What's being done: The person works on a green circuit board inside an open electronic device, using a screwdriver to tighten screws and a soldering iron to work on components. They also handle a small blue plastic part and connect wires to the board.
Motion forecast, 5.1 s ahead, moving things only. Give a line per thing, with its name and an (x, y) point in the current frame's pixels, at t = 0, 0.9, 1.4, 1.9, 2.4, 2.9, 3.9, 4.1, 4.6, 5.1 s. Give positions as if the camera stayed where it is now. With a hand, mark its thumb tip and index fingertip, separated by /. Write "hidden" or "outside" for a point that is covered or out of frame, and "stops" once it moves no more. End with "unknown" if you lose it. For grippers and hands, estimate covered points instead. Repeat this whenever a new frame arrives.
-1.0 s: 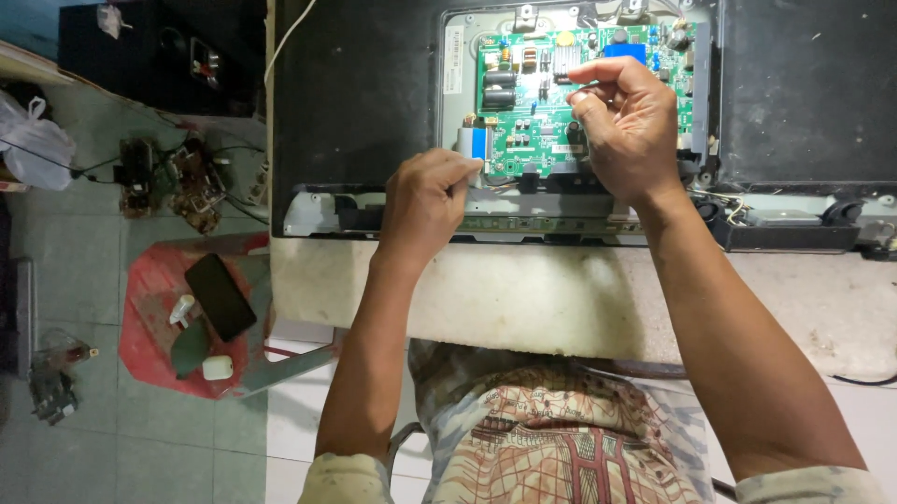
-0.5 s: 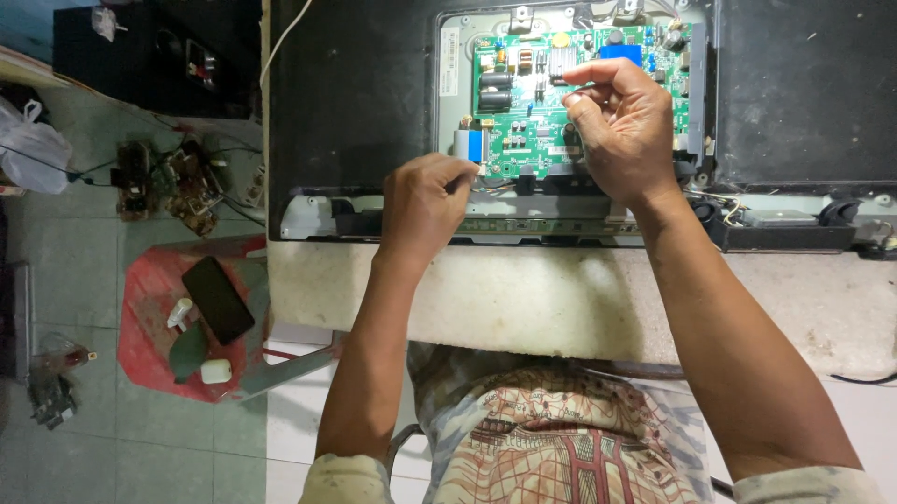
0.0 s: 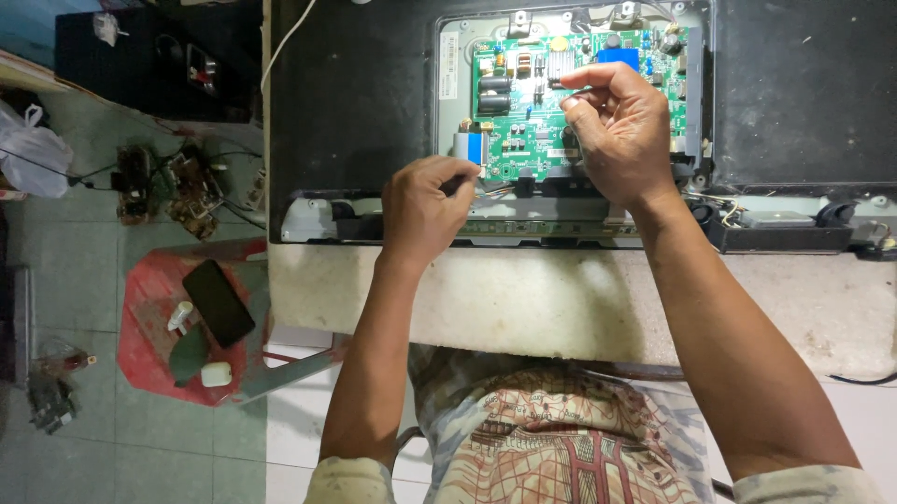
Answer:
left hand: (468, 179)/(479, 175) (472, 177)/(455, 176) (470, 180)/(472, 173) (473, 174)/(473, 177) (468, 171)/(471, 179) (469, 120)/(464, 109) (429, 136)/(432, 141) (442, 162)/(443, 161) (483, 124)/(489, 127) (478, 133)/(488, 125)
right hand: (569, 100)/(561, 86) (560, 106)/(550, 91) (569, 115)/(553, 88) (566, 115)/(551, 84) (569, 108)/(557, 88) (771, 82)/(770, 72) (732, 99)/(736, 84) (730, 100)/(734, 87) stops

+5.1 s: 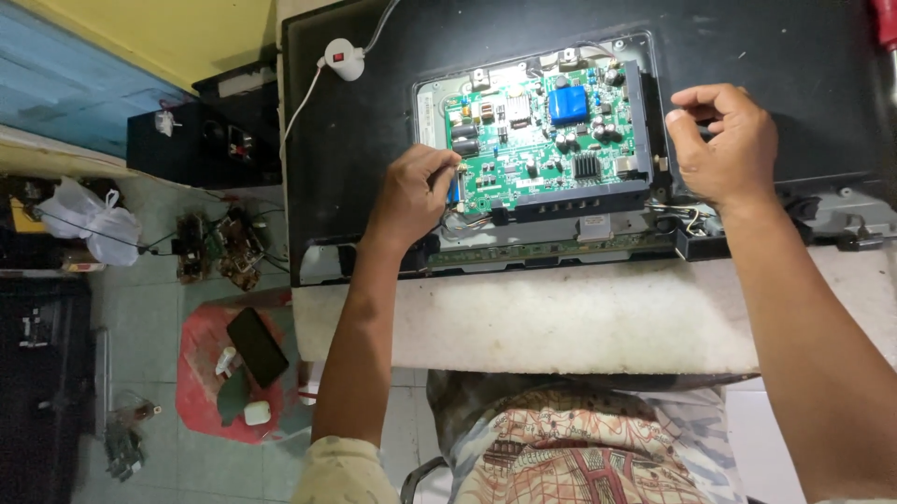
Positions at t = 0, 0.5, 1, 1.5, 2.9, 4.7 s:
left hand: (452, 170)/(460, 162) (449, 170)/(458, 161) (452, 168)/(460, 159) (453, 170)/(462, 157) (462, 190)/(465, 161) (445, 189)/(430, 170)
right hand: (678, 114)/(674, 105) (677, 115)/(674, 105) (676, 113)/(672, 105) (675, 111)/(674, 100) (622, 66)/(624, 52) outside

